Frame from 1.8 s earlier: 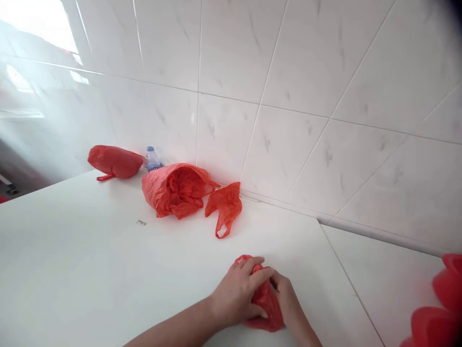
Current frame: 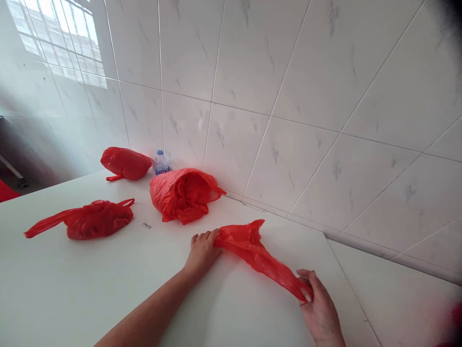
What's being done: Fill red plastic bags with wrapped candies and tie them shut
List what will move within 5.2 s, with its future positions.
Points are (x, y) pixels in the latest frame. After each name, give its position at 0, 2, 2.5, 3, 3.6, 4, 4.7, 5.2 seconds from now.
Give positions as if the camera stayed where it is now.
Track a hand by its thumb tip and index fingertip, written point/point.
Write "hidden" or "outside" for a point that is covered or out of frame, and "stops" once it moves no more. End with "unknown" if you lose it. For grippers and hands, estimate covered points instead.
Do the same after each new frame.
thin red plastic bag: (254, 252) hidden (269, 300) (266, 299) (266, 286) (272, 297) (268, 296) (263, 292)
left hand: (220, 249)/(221, 231) (276, 321)/(293, 336) (237, 291)/(251, 296) (256, 296)/(270, 296) (261, 299)/(275, 287) (259, 305)/(270, 306) (242, 260)/(244, 242) (240, 251)/(237, 248)

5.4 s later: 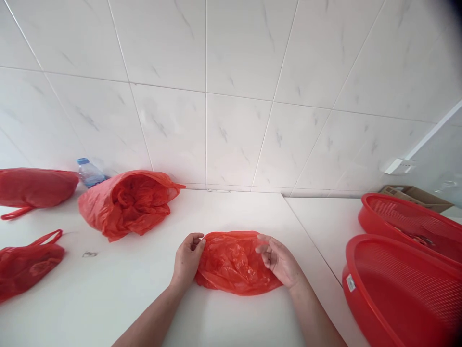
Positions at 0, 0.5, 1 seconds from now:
left hand: (206, 239)/(205, 239) (204, 239)/(202, 239) (195, 252)/(196, 250)
right hand: (269, 240)/(261, 238) (300, 238)/(304, 253) (318, 245)/(315, 263)

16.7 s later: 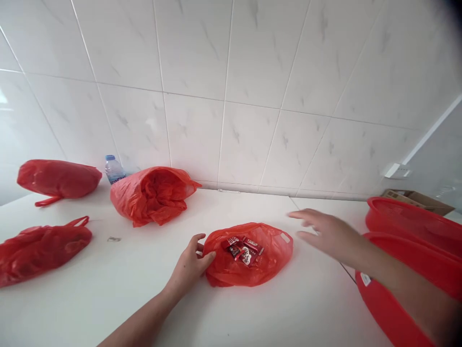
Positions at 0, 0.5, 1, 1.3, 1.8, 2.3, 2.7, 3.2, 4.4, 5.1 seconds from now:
thin red plastic bag: (246, 256) (246, 255) (246, 254) (239, 258) (249, 255) (249, 225) (243, 223) (242, 222) (251, 237) (247, 234)
handful of red wrapped candies: hidden hidden (359, 232) (251, 242) (238, 244) hidden hidden hidden hidden hidden
left hand: (213, 249)/(207, 237) (213, 250)/(212, 239) (212, 252)/(212, 241) (213, 253)/(213, 241) (217, 253)/(216, 241) (215, 193)/(211, 177) (204, 177)/(203, 169) (219, 176)/(224, 164) (235, 212)/(238, 215) (229, 234)/(230, 237)

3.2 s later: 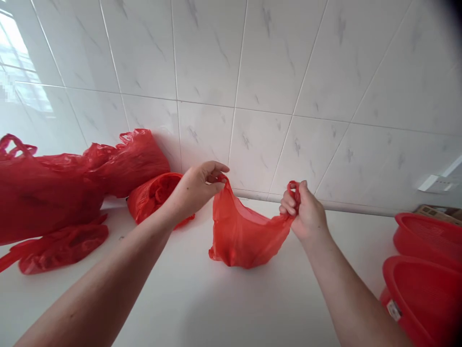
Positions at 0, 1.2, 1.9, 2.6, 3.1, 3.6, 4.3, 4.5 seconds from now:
thin red plastic bag: (245, 234) (255, 251) (252, 246) (246, 273) (169, 280) (58, 290) stops
crumpled red plastic bag: hidden hidden hidden hidden hidden hidden (177, 193) (220, 231)
left hand: (224, 184)/(229, 172) (240, 222)/(243, 225) (233, 244)/(233, 248) (234, 277)/(244, 249) unknown
right hand: (304, 178)/(292, 189) (263, 220)/(243, 228) (268, 215)/(261, 211) (237, 236)/(237, 245) (236, 237)/(234, 239) stops

